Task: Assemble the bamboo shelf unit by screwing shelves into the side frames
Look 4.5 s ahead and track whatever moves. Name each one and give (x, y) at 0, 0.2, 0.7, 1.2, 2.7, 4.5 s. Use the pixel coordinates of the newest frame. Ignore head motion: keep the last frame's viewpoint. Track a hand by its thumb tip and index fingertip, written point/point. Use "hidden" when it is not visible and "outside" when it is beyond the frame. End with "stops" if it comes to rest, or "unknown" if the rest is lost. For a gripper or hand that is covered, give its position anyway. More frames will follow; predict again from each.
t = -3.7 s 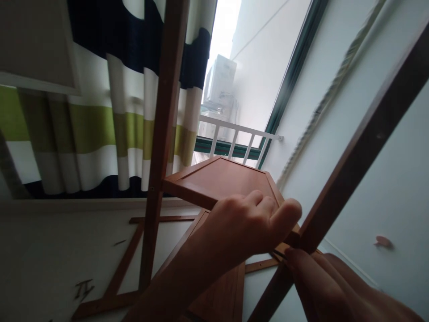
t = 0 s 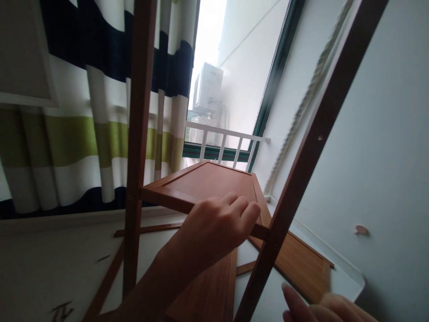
bamboo side frame with two attached shelves: (201, 190) (214, 193) (209, 204) (206, 212) (233, 232) hidden
left hand: (242, 213)/(246, 219) (241, 220)/(239, 232) unknown

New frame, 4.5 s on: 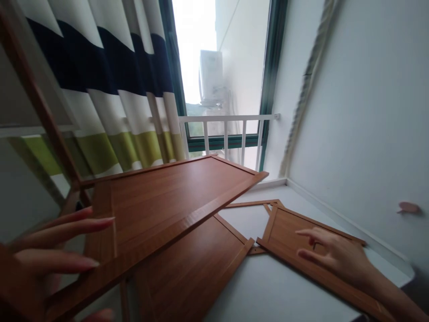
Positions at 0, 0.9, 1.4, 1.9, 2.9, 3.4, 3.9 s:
bamboo side frame with two attached shelves: hidden hidden (165, 219) (158, 231) hidden hidden (156, 236)
loose bamboo shelf panel: (315, 250) (326, 255) (320, 250) (315, 245) (320, 261) stops
right hand: (300, 252)/(297, 236) (325, 261)/(312, 252) (315, 253)/(301, 245) (283, 233)/(287, 232) (265, 250)/(269, 248) (263, 236)/(267, 234) (261, 232)/(265, 229)

